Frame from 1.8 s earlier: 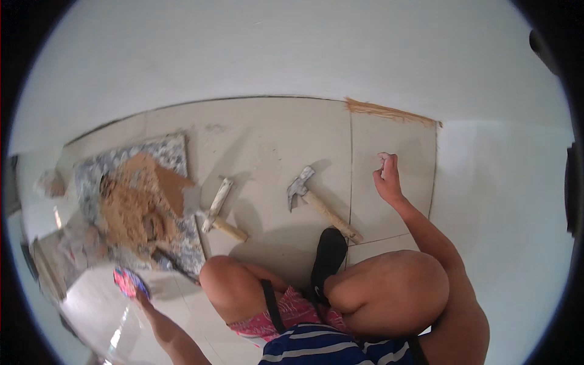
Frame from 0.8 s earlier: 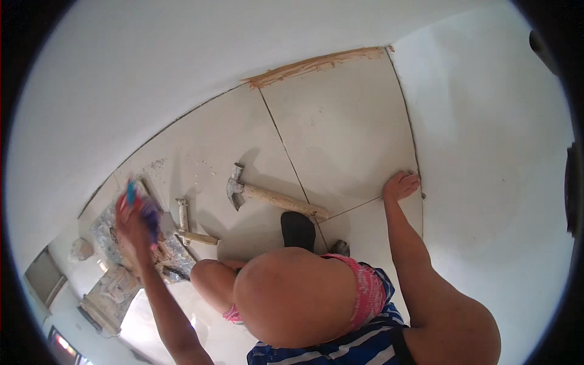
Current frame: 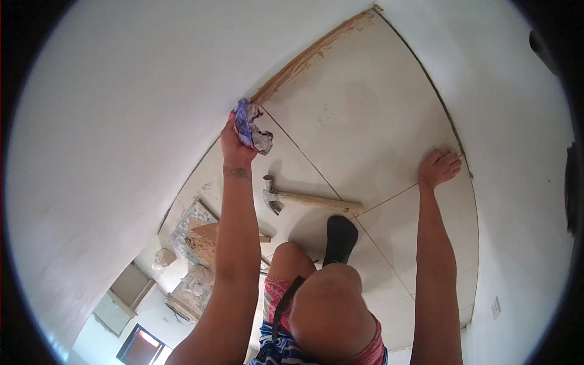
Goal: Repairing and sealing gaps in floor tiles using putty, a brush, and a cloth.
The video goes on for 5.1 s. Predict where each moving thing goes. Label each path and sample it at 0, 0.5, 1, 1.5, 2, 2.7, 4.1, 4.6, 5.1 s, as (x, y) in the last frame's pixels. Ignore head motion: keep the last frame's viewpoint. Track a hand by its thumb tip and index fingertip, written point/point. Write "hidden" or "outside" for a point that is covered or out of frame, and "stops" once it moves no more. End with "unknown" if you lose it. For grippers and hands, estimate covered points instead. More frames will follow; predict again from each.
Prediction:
round multicolored cloth: (252, 128) (223, 191) (295, 65) outside outside (326, 14) (316, 14) (281, 34) (272, 53)
left hand: (232, 114)/(241, 106) (208, 177)/(213, 172) (285, 74)/(324, 62) (337, 12)/(347, 11) (355, 7)/(366, 6) (335, 26)/(345, 25) (326, 28)/(329, 27) (295, 48)/(303, 45) (286, 64)/(295, 59)
right hand: (440, 152)/(451, 152) (439, 151)/(449, 151) (408, 112)/(417, 109) (407, 107)/(418, 107) (412, 109)/(417, 111) (406, 114)/(412, 113) (413, 115)/(415, 113) stops

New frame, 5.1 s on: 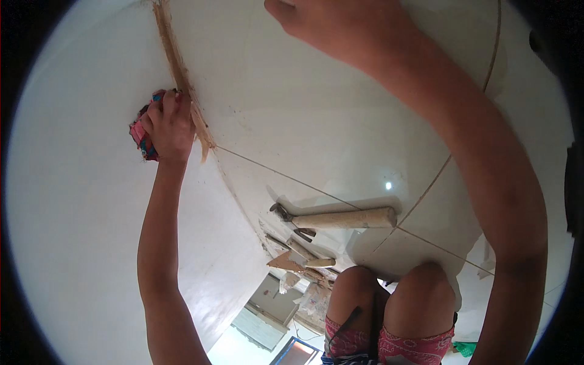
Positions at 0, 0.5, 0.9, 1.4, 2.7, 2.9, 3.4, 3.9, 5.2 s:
round multicolored cloth: (159, 124) (149, 106) (150, 107) (177, 158) (256, 150) (255, 150) (247, 125) (238, 103) (210, 5)
left hand: (187, 108)/(186, 97) (175, 87)/(177, 77) (175, 98)/(180, 87) (197, 147)/(199, 136) (239, 139)/(230, 138) (237, 139)/(228, 136) (230, 111)/(218, 111) (217, 86)/(207, 88) outside
right hand: outside outside outside outside outside outside outside (352, 1)/outside (353, 2)/outside

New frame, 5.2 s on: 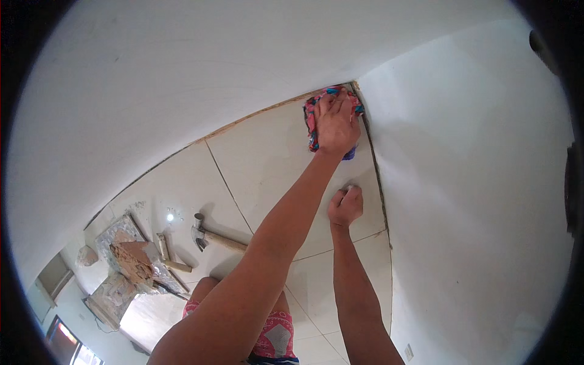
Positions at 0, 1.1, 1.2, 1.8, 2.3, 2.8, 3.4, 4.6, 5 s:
round multicolored cloth: (333, 120) (288, 156) (289, 158) (269, 163) (266, 163) (234, 185) (209, 183) (227, 168) (247, 159)
left hand: (353, 116)/(350, 103) (293, 178)/(290, 180) (290, 175)/(286, 177) (228, 157)/(247, 148) (246, 178)/(245, 153) (200, 199)/(191, 182) (223, 170)/(203, 156) (241, 154)/(222, 139) (264, 144)/(243, 128)

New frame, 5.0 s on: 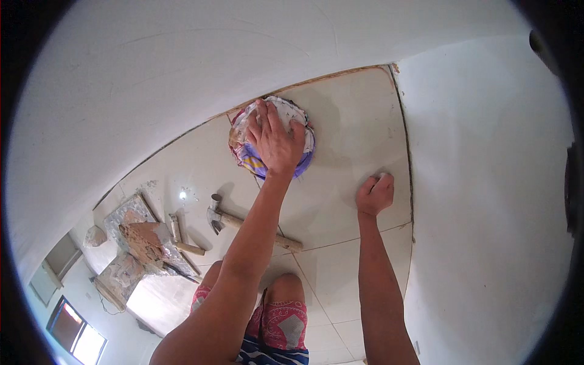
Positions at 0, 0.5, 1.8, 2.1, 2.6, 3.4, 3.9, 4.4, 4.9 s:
round multicolored cloth: (272, 137) (292, 131) (321, 123) (321, 121) (327, 119) (330, 117) (345, 151) (331, 135) (340, 122)
left hand: (292, 121)/(270, 103) (315, 116)/(293, 96) (340, 110)/(332, 95) (338, 109)/(333, 95) (341, 110)/(340, 92) (346, 107)/(348, 92) (343, 141)/(352, 125) (336, 145)/(344, 128) (342, 135)/(353, 114)
right hand: (375, 178)/(380, 177) (373, 179)/(379, 178) (344, 182)/(350, 182) (339, 184)/(344, 184) (333, 185)/(339, 183) (335, 185)/(340, 185) (342, 183)/(348, 181) (345, 180)/(351, 180) (350, 181)/(355, 181)

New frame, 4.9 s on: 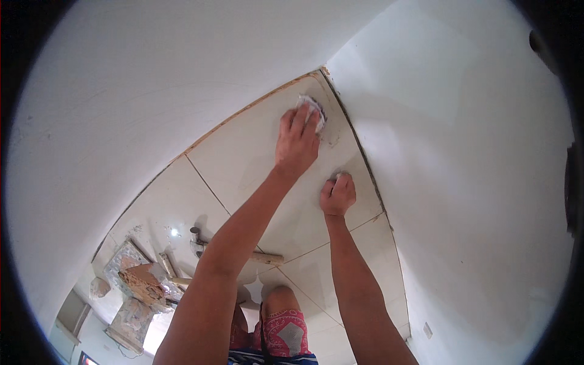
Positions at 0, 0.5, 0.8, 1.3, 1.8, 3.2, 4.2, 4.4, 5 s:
round multicolored cloth: (307, 123) (322, 98) (336, 123) (341, 89) (343, 116) (193, 316) (175, 327) stops
left hand: (311, 136)/(317, 111) (330, 106)/(337, 88) (336, 122)/(346, 107) (347, 89)/(345, 72) (357, 119)/(366, 108) (182, 326)/(182, 324) (191, 311)/(189, 314) stops
right hand: (332, 181)/(337, 179) (336, 179)/(341, 179) (340, 178)/(345, 177) (342, 177)/(348, 176) (343, 175)/(350, 173) (352, 234)/(358, 223) (264, 285)/(262, 279) (253, 289)/(252, 283) (211, 306)/(207, 298)

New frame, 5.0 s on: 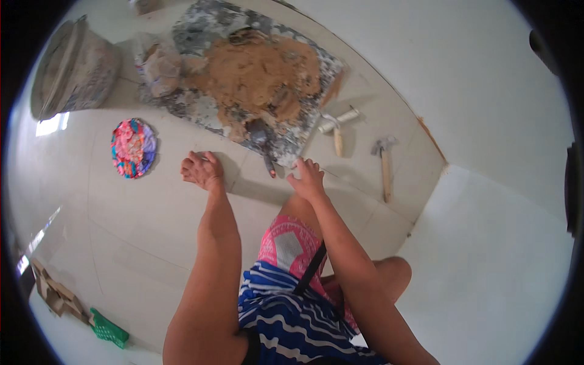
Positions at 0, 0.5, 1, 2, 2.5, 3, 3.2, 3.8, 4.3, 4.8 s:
dark-handled paintbrush: (262, 141) (260, 144) (288, 134) (75, 73) (72, 64) (65, 61) (68, 70) (86, 94) (66, 67) (69, 75)
left hand: (206, 153)/(194, 154) (209, 157)/(196, 158) (199, 155)/(188, 154) (64, 72)/(71, 72) (100, 60)/(105, 63) (79, 50)/(90, 47) (74, 52)/(87, 47) (95, 70)/(97, 71) (98, 84)/(102, 84) (79, 59)/(88, 57)
right hand: (292, 175)/(299, 165) (266, 164)/(275, 156) (274, 161)/(286, 149) (81, 88)/(86, 96) (83, 86)/(77, 95) (76, 82)/(68, 98) (83, 86)/(74, 104) (97, 100)/(97, 119) (77, 80)/(68, 106) (83, 91)/(72, 112)

